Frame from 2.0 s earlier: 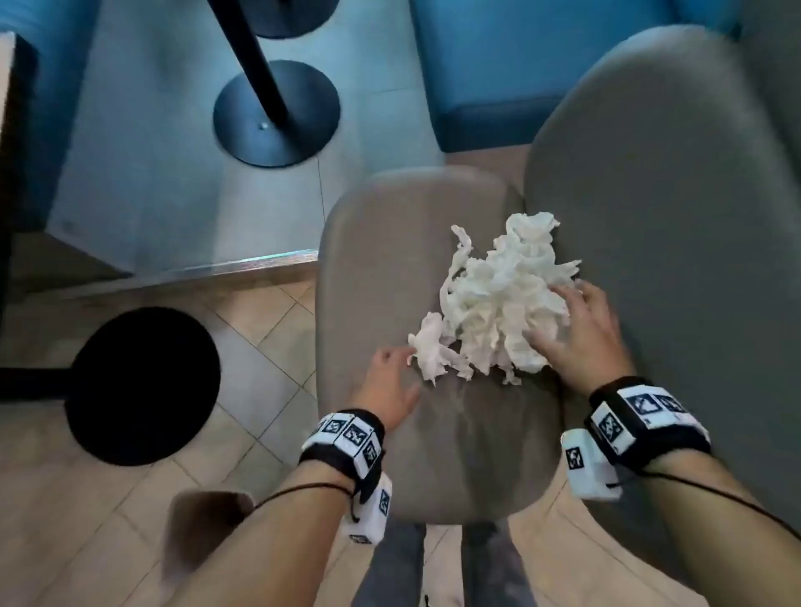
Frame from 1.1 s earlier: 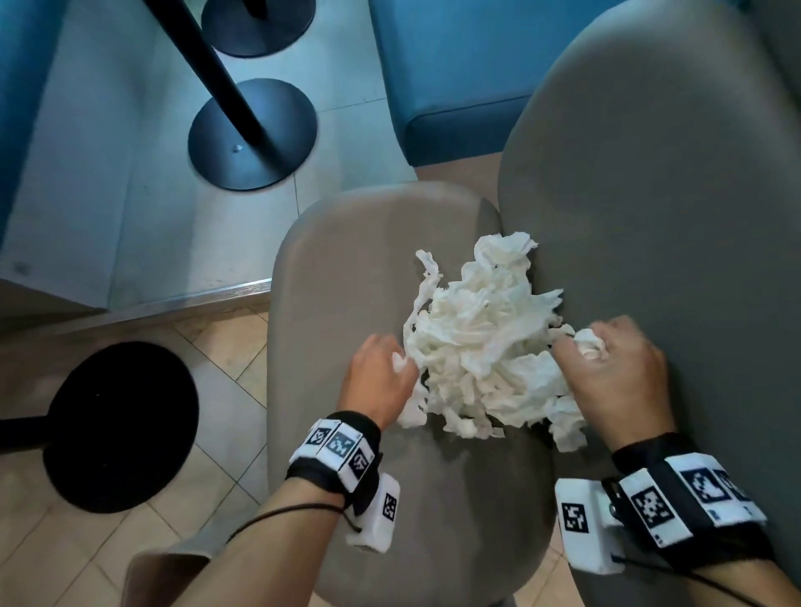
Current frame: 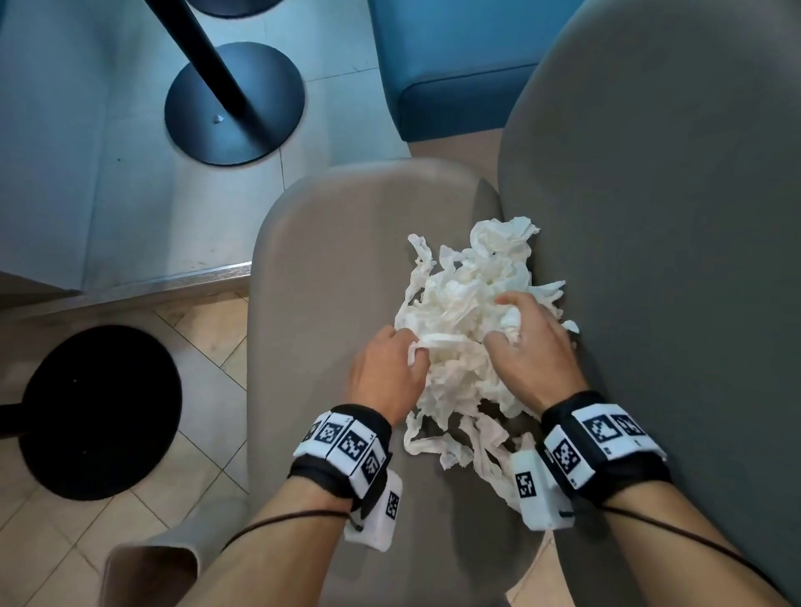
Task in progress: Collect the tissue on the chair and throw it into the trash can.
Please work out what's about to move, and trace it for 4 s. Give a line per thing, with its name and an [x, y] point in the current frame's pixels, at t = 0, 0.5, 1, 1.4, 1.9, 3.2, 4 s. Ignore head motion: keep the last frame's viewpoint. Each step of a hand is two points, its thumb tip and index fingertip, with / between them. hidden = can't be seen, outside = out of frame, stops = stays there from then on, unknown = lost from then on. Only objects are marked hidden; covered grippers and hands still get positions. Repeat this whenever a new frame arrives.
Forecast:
crumpled white tissue: [416, 350] [380, 448] [264, 525] outside outside outside hidden
wad of white tissue: [511, 325] [496, 306] [456, 349] [364, 390] outside outside hidden
left hand: [423, 344]/[418, 346] [390, 400]/[360, 455] [275, 463]/[249, 544] [156, 591]/outside outside outside [440, 461]/[430, 411]
right hand: [492, 333]/[493, 296] [486, 300]/[494, 304] [440, 336]/[437, 310] [387, 379]/[365, 383] outside outside [472, 468]/[491, 418]

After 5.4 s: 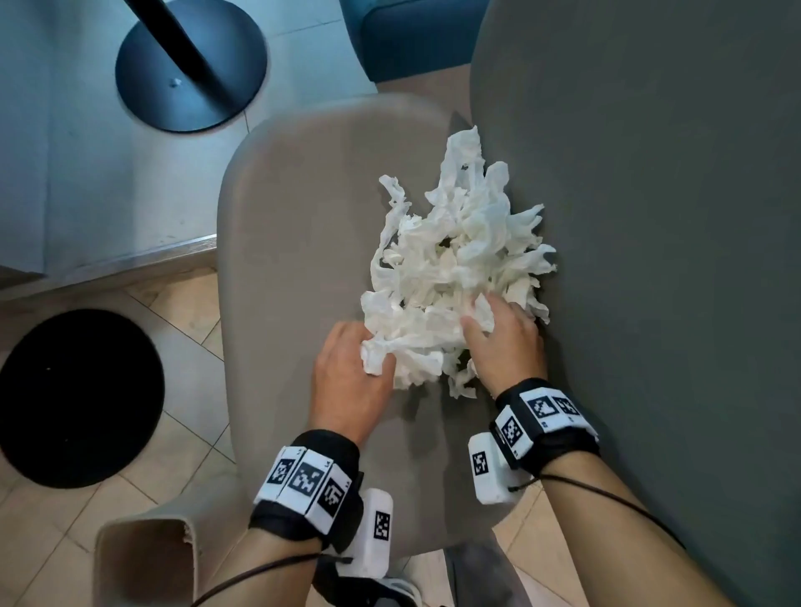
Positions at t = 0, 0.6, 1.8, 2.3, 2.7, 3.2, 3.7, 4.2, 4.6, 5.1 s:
crumpled white tissue: [382, 354] [372, 383] [402, 345] [351, 373] [229, 481] outside outside [151, 573] [170, 544] [170, 544]
wad of white tissue: [482, 313] [509, 310] [520, 355] [481, 359] [375, 404] [148, 541] [119, 589] [160, 573] [170, 546] [170, 546]
left hand: [383, 352]/[377, 350] [377, 353]/[357, 370] [386, 339]/[392, 317] [309, 367]/[307, 384] [167, 457]/[149, 488] outside outside outside/[108, 593] outside [286, 493]/[281, 445]
right hand: [469, 317]/[479, 294] [491, 323]/[499, 312] [534, 350]/[526, 344] [487, 350]/[461, 337] [329, 381]/[301, 385] [84, 575]/[27, 583] outside/[59, 598] [125, 600]/[112, 573] outside [410, 418]/[403, 381]

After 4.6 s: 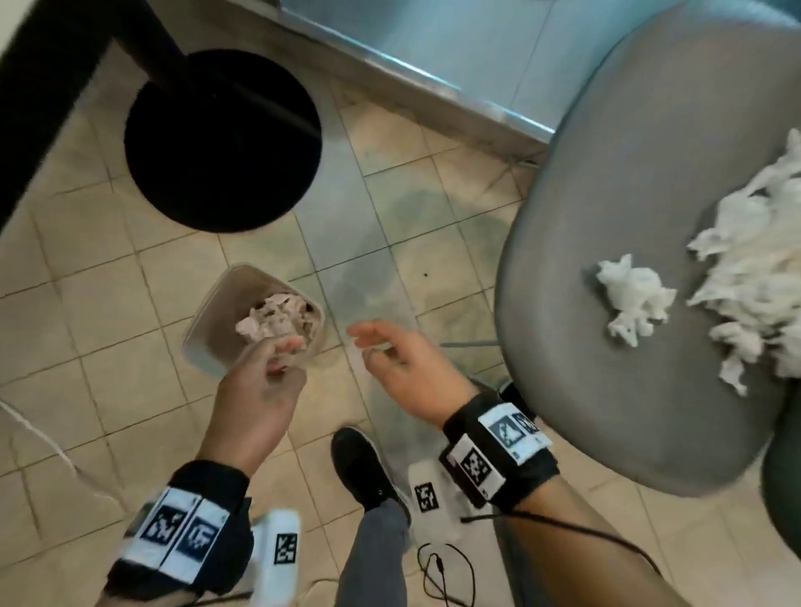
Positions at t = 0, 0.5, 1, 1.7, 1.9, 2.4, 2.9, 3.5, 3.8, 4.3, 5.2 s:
crumpled white tissue clump: [635, 298] [635, 298] [660, 317] [718, 233] [750, 222] [708, 271] [783, 260] [772, 250] [783, 254] [724, 283] [744, 297]
wad of white tissue: hidden outside outside outside outside [786, 344] outside outside outside [750, 348] [766, 341]
left hand: [302, 363]/[307, 339] [682, 334]/[701, 287] [650, 315]/[663, 315] [736, 240]/[714, 229] [750, 226]/[744, 229] [713, 287]/[709, 259] [777, 267]/[798, 246] [784, 255]/[776, 259] [774, 251]/[786, 255] [727, 305]/[716, 284] [728, 301]/[743, 283]
right hand: [365, 353]/[345, 330] outside [795, 337]/outside outside outside [799, 322]/[797, 324] outside [794, 318]/outside outside [740, 344]/[745, 338] [778, 324]/[780, 315]

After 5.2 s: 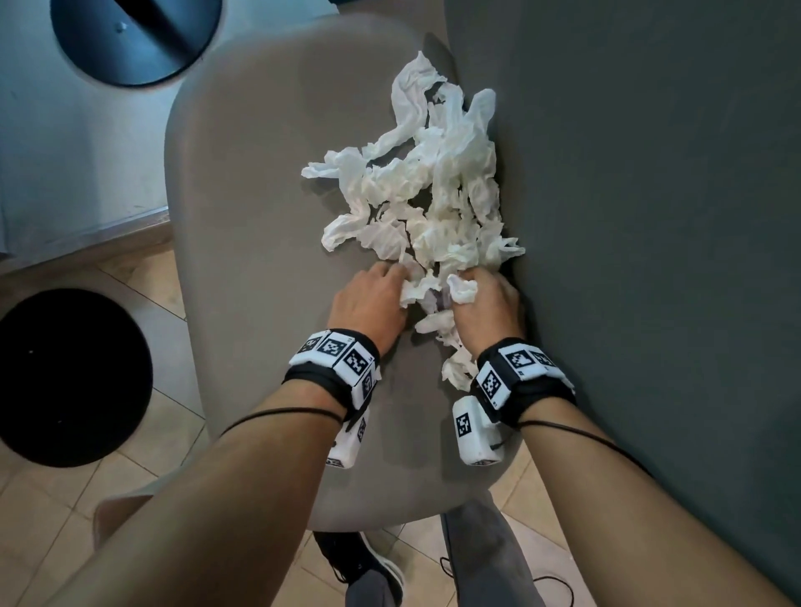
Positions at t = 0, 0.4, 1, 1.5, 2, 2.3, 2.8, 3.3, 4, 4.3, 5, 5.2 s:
crumpled white tissue clump: [413, 290] [400, 297] [397, 270] [398, 287] [336, 300] [278, 363] [158, 505] [144, 592] [150, 545] [172, 523] stops
wad of white tissue: [457, 313] [477, 320] [495, 323] [498, 328] [479, 330] [426, 329] [249, 388] [153, 534] [162, 524] [172, 520] stops
wad of white tissue: hidden hidden hidden hidden hidden hidden hidden hidden hidden hidden [455, 444] [440, 354]
left hand: [402, 304]/[409, 275] [400, 303]/[391, 283] [378, 271]/[394, 245] [380, 288]/[390, 269] [319, 283]/[310, 304] [237, 362]/[243, 345] [97, 522]/[101, 532] outside [142, 571]/[110, 559] [136, 589]/[112, 572] [250, 430]/[255, 409] [369, 358]/[376, 317]
right hand: [454, 293]/[457, 278] [478, 296]/[485, 300] [504, 302]/[491, 282] [516, 308]/[498, 293] [459, 319]/[478, 319] [402, 311]/[407, 319] [147, 425]/[139, 413] [111, 573]/[79, 583] [109, 558]/[102, 530] [123, 535]/[115, 520] [349, 386]/[335, 361] [438, 377]/[437, 319]

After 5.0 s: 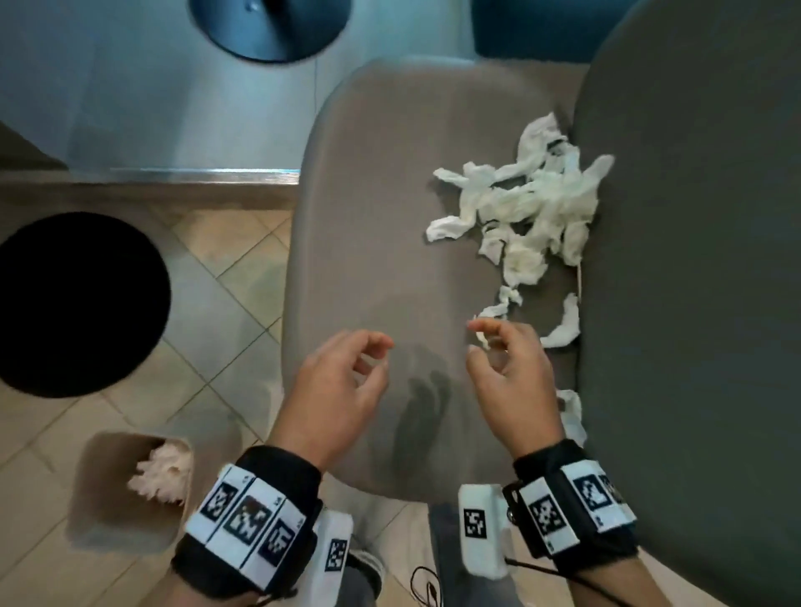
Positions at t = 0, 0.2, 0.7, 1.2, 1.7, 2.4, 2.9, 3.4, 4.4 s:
twisted white tissue strips: [497, 313] [497, 313] [495, 317] [465, 213] [453, 199] [459, 214] [469, 227] [475, 251] [451, 275]
wad of white tissue: [569, 413] [544, 346] [540, 353] [556, 256] [546, 264] [517, 252] [548, 255] [550, 248] [596, 281]
left hand: [385, 364]/[393, 348] [479, 336]/[493, 303] [493, 323]/[493, 323] [484, 212]/[462, 216] [443, 231]/[438, 231] [466, 200]/[460, 198] [450, 224]/[470, 206] [476, 248]/[467, 240] [452, 247]/[442, 288]
right hand: [470, 351]/[464, 327] [526, 369]/[532, 320] [535, 370]/[525, 353] [572, 241]/[561, 240] [537, 253]/[530, 284] [512, 251]/[512, 246] [551, 251]/[559, 248] [555, 232]/[548, 255] [581, 277]/[595, 261]

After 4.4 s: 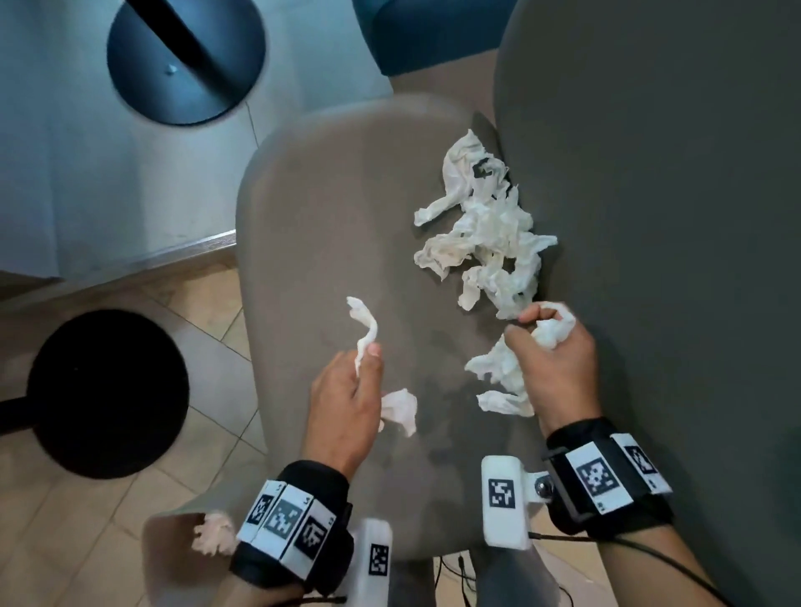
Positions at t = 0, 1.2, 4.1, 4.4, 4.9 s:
pile of white tissue strips: [488, 228] hidden hidden [472, 226] [466, 239]
twisted white tissue strips: [379, 369] outside hidden hidden hidden
wad of white tissue: [519, 353] outside hidden hidden hidden
left hand: [370, 345]/[372, 386] outside unknown
right hand: [515, 334]/[521, 323] outside unknown

